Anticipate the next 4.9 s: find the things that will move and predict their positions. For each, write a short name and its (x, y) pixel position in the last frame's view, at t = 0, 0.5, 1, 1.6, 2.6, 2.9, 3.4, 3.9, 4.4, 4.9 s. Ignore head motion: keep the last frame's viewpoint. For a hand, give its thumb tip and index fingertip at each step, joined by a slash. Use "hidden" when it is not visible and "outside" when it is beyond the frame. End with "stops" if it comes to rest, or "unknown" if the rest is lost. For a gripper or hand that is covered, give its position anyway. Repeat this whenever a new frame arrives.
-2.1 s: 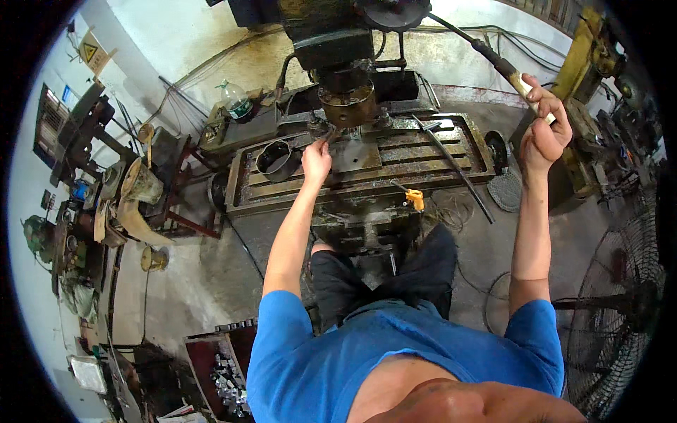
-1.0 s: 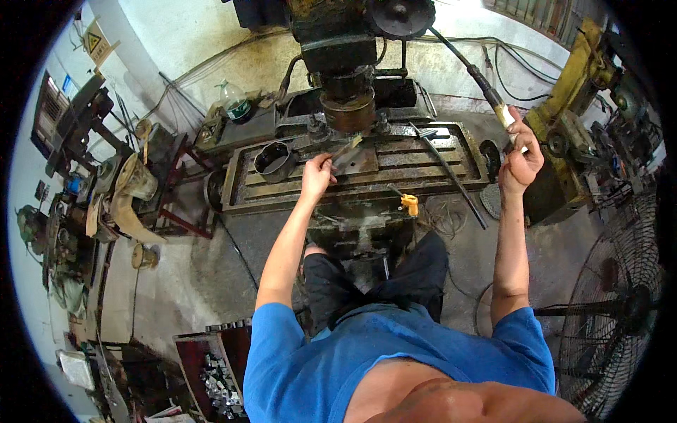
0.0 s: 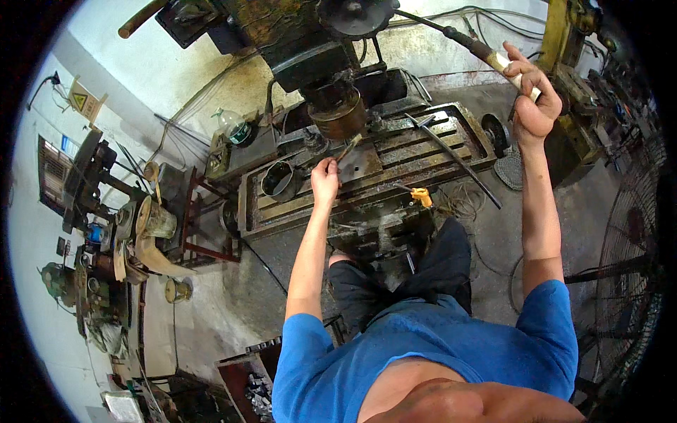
wooden-handled oil brush: (346, 150) (346, 148) (328, 154) (279, 171) (277, 178) stops
long machine feed lever with taped grip: (470, 43) (474, 8) outside outside stops
yellow air blow gun: (420, 196) (420, 196) (420, 196) (425, 192) (374, 158) (380, 186) (330, 309) (335, 296) (335, 301) (334, 304)
small metal block: hidden hidden hidden hidden (235, 300) (254, 298) (293, 293) (237, 384) hidden hidden
left hand: (333, 161)/(336, 161) (336, 159)/(337, 158) (315, 169)/(314, 166) (281, 192)/(275, 188) (239, 296)/(236, 296) (274, 280)/(272, 278) (287, 294)/(294, 288) (241, 379)/(236, 377) (255, 367)/(255, 366) (247, 374)/(246, 378)
right hand: (522, 97)/(526, 93) (532, 2)/(531, 21) outside (431, 204)/(429, 200) (388, 172)/(394, 165) (400, 202)/(406, 194) (355, 302)/(357, 292) (362, 293)/(359, 283) (361, 296)/(357, 286) (360, 299)/(356, 288)

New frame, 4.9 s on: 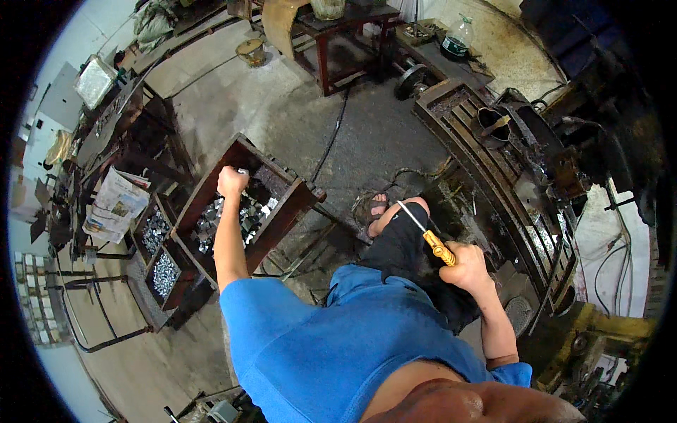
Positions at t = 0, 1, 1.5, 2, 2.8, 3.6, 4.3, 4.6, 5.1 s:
wooden-handled oil brush: (495, 126) (495, 126) (495, 126) (495, 126) (495, 126) (495, 126) (495, 126) (496, 124) (519, 164)
yellow air blow gun: (438, 247) (423, 212) (525, 272) (528, 263) stops
small metal block: (243, 172) (362, 144) (499, 189) (523, 185) (531, 183) (531, 180) hidden hidden hidden
left hand: (242, 173)/(235, 174) (365, 147)/(357, 143) (495, 195)/(503, 184) (518, 187)/(524, 180) (530, 184)/(526, 175) (530, 185)/(523, 175) (528, 178)/(528, 165) (490, 136)/(493, 117) (511, 159)/(510, 156)
right hand: (447, 267)/(451, 256) (434, 237)/(437, 225) (515, 293)/(516, 286) (518, 271)/(518, 262) (604, 304)/(618, 290) unknown

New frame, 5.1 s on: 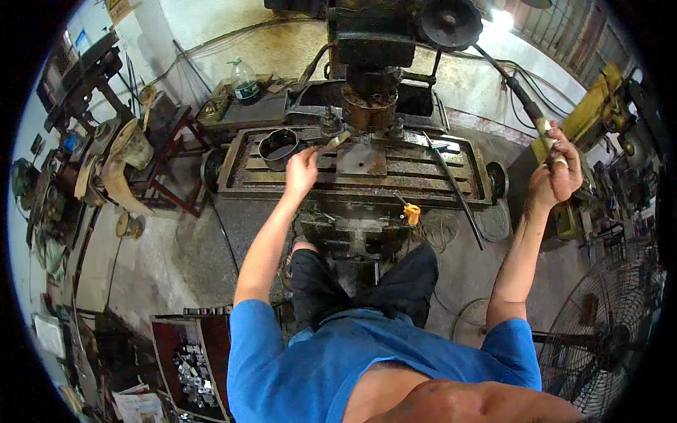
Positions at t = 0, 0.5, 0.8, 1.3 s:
wooden-handled oil brush: (329, 146) (340, 138) (351, 145) (356, 148)
long machine feed lever with taped grip: (520, 93) (518, 100) (514, 103) (508, 108)
left hand: (313, 154)/(314, 151) (340, 143)/(339, 139) (338, 149)/(339, 145) (339, 156)/(341, 153)
right hand: (557, 163)/(556, 140) (549, 171)/(548, 154) (541, 175)/(540, 159) (530, 181)/(528, 167)

